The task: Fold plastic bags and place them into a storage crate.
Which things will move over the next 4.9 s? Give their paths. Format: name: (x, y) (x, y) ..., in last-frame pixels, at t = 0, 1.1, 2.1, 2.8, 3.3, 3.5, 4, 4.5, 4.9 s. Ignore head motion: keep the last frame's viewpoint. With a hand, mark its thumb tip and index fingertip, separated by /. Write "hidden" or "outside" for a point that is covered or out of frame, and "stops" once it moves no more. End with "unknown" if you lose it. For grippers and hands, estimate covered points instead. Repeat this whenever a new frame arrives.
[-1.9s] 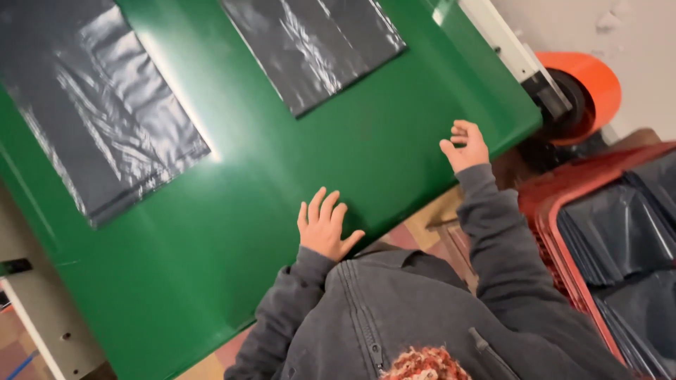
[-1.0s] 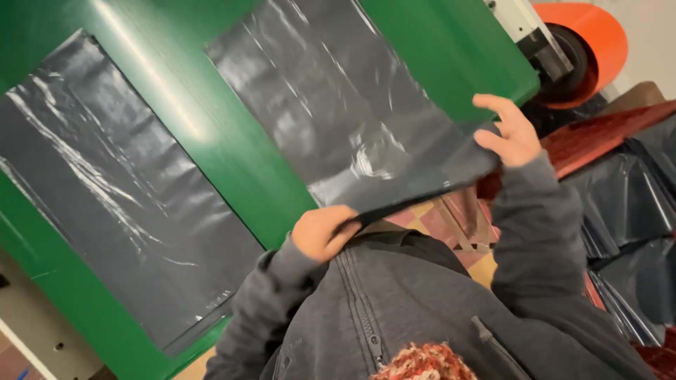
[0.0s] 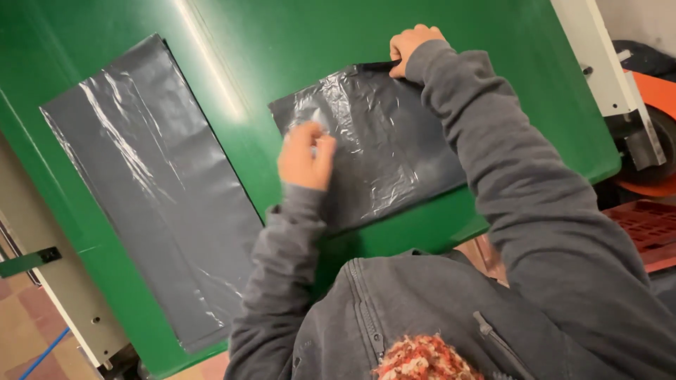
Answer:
dark gray plastic bag: (370, 148) (395, 173) (426, 171) (421, 167) stops
dark gray plastic bag: (153, 190) (153, 190) (153, 190) (155, 237) (206, 232) (230, 205) (224, 189) (210, 213) (200, 233)
left hand: (330, 139)/(322, 128) (373, 236)/(367, 232) (367, 198)/(346, 196) (238, 327)/(225, 318) (174, 359)/(169, 350) (132, 232)/(128, 233) (119, 185)/(85, 178) (104, 224)/(155, 205) (184, 293)/(162, 278)
right hand: (394, 77)/(399, 59) (388, 235)/(374, 212) (461, 210)/(477, 191) (244, 334)/(213, 309) (318, 267)/(315, 260) (274, 175)/(272, 154) (225, 130)/(221, 103) (238, 207)/(225, 207) (259, 239)/(242, 235)

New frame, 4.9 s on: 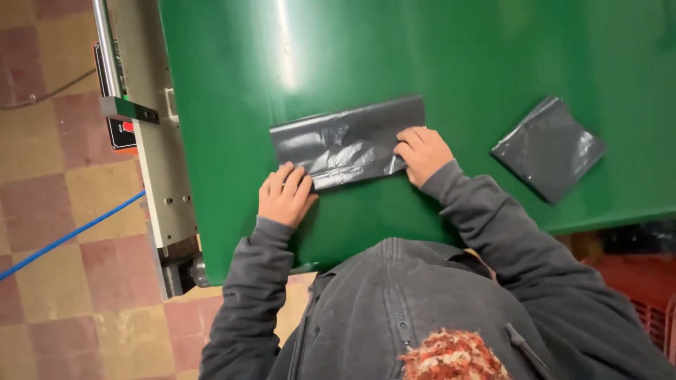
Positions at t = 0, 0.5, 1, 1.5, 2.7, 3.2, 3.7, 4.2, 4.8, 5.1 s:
dark gray plastic bag: (549, 149) (549, 149) (549, 149) (539, 176) outside hidden hidden hidden hidden hidden
dark gray plastic bag: (349, 142) (385, 150) (468, 166) (565, 154) outside outside stops
dark gray plastic bag: hidden hidden hidden hidden hidden hidden outside outside (557, 60) (548, 66)
left hand: (314, 198)/(305, 174) (344, 131)/(360, 160) (469, 158)/(456, 149) (579, 136)/(556, 128) (667, 283)/outside (535, 246)/(511, 252) (501, 249)/(496, 254) (520, 236)/(518, 203) (544, 224)/(555, 169) (563, 198)/(555, 158)
right hand: (408, 164)/(397, 154) (404, 183)/(400, 176) (510, 176)/(529, 161) (634, 159)/(671, 147) outside outside (612, 173)/(628, 161) (628, 167)/(660, 153) (609, 139)/(654, 133) (620, 128)/(640, 123)

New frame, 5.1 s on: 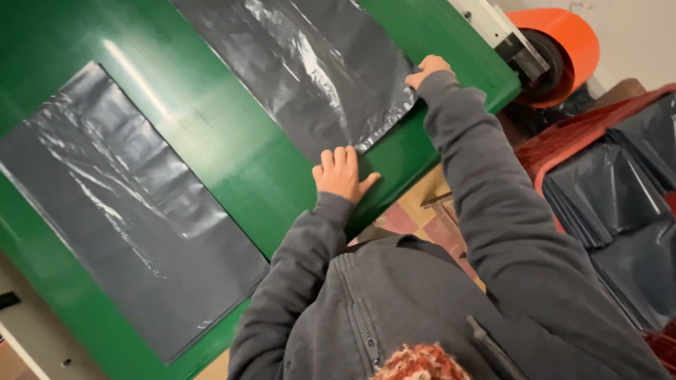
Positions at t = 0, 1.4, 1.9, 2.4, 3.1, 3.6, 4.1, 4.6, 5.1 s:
dark gray plastic bag: (306, 63) (307, 126) (290, 150) (300, 165) (333, 160) (338, 169) stops
dark gray plastic bag: (129, 211) (129, 211) (129, 211) (129, 211) (129, 211) (129, 211) (138, 230) (174, 216) (198, 173)
left hand: (376, 177)/(349, 148) (205, 98)/(197, 101) (217, 148)/(264, 131) (261, 208)/(233, 190) (299, 161)/(304, 164) (299, 179)/(278, 179) outside/(177, 361) outside (25, 236)/(12, 236)
right hand: (408, 80)/(422, 66) (306, 54)/(303, 13) (305, 86)/(301, 81) (371, 158)/(358, 154) (361, 178)/(350, 164) (374, 175)/(383, 158) (210, 342)/(188, 322) (235, 325)/(223, 326) (151, 149)/(154, 143)

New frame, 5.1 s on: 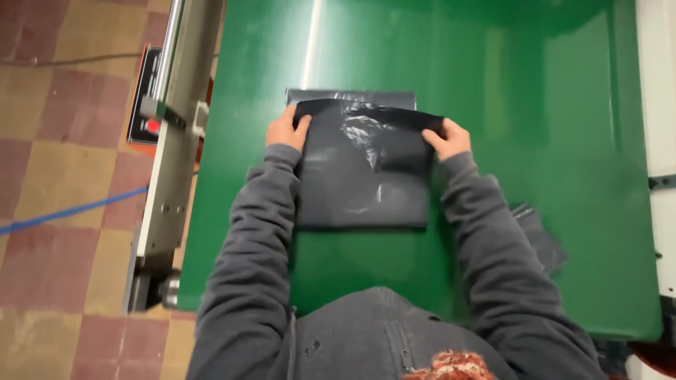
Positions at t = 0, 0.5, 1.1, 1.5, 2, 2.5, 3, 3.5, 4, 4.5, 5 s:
dark gray plastic bag: (539, 241) (539, 241) (539, 241) (539, 241) (539, 241) (539, 241) (516, 262) (558, 295) outside hidden hidden
dark gray plastic bag: (362, 160) (361, 157) (345, 186) (355, 186) (366, 200) (392, 214) (512, 244) (544, 283) outside outside outside
dark gray plastic bag: hidden hidden hidden hidden hidden hidden hidden hidden hidden (608, 109) (523, 162)
left hand: (309, 116)/(297, 109) (330, 106)/(309, 82) (260, 168)/(286, 157) (304, 224)/(310, 214) (342, 192)/(338, 201) (397, 210)/(389, 203) (527, 229)/(510, 215) (574, 279)/(588, 268) (606, 314)/(618, 302) (510, 296)/(514, 274) (475, 305)/(487, 262)
right hand: (427, 131)/(432, 129) (402, 101)/(412, 83) (401, 204)/(397, 199) (379, 237)/(370, 213) (392, 226)/(391, 214) (415, 233)/(415, 228) (558, 260)/(592, 253) (599, 297)/(612, 279) outside unknown

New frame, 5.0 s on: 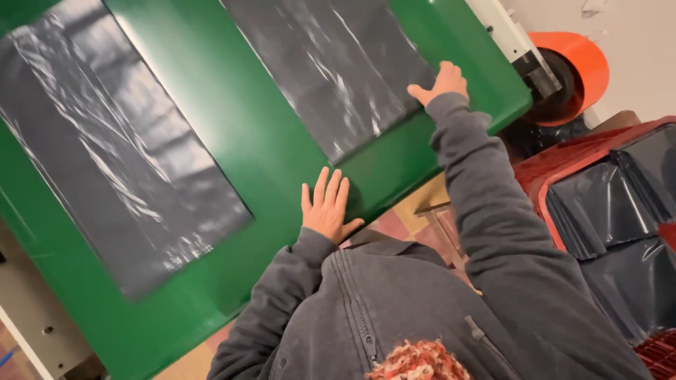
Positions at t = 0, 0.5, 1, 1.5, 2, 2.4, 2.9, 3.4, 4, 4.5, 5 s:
dark gray plastic bag: (327, 58) (329, 97) (291, 104) (303, 96) (293, 82) (318, 94) (343, 106) (354, 109) stops
dark gray plastic bag: (116, 142) (116, 142) (116, 142) (116, 142) (116, 142) (116, 142) (116, 142) (116, 142) (49, 266) (75, 256) (133, 182)
left hand: (361, 223)/(346, 179) (356, 214)/(336, 183) (243, 164)/(243, 159) (211, 61)/(205, 60) (210, 70)/(258, 65) (259, 120)/(244, 105) (322, 145)/(322, 146) (310, 100)/(299, 103) (181, 332)/(135, 304) (140, 347)/(131, 335) (8, 185)/outside
right hand: (410, 89)/(441, 62) (423, 111)/(431, 102) (417, 85)/(401, 95) (316, 3)/outside (326, 16)/(320, 3) (383, 95)/(370, 88) (337, 159)/(324, 148) (371, 129)/(363, 117) (180, 276)/(161, 260) (198, 287)/(182, 289) (164, 124)/(160, 108)

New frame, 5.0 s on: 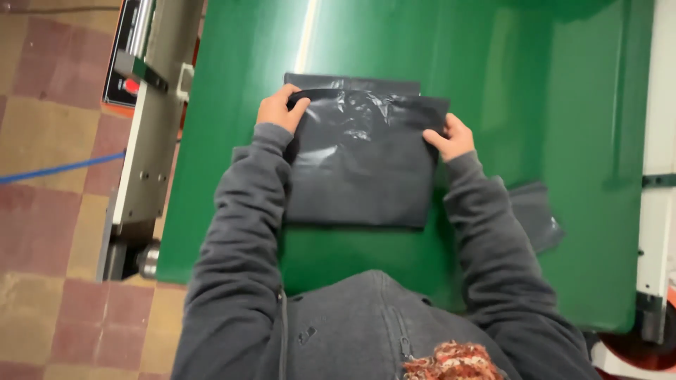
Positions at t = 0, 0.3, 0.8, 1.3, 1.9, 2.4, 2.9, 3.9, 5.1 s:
dark gray plastic bag: (533, 216) (533, 216) (533, 216) (533, 216) (533, 216) (533, 216) (531, 222) outside hidden
dark gray plastic bag: (361, 156) (357, 151) (350, 154) (356, 172) (383, 186) (494, 220) (568, 223) outside outside
left hand: (307, 103)/(300, 95) (302, 83)/(295, 79) (281, 107)/(322, 121) (316, 212)/(310, 186) (355, 163)/(362, 178) (495, 220)/(490, 209) (568, 208)/(551, 193) outside (514, 334)/(494, 333)
right hand: (425, 134)/(431, 122) (399, 96)/(412, 70) (403, 123)/(402, 116) (405, 203)/(399, 187) (401, 211)/(397, 205) (516, 227)/(531, 218) (608, 235)/(637, 232) outside (604, 315)/(611, 307)

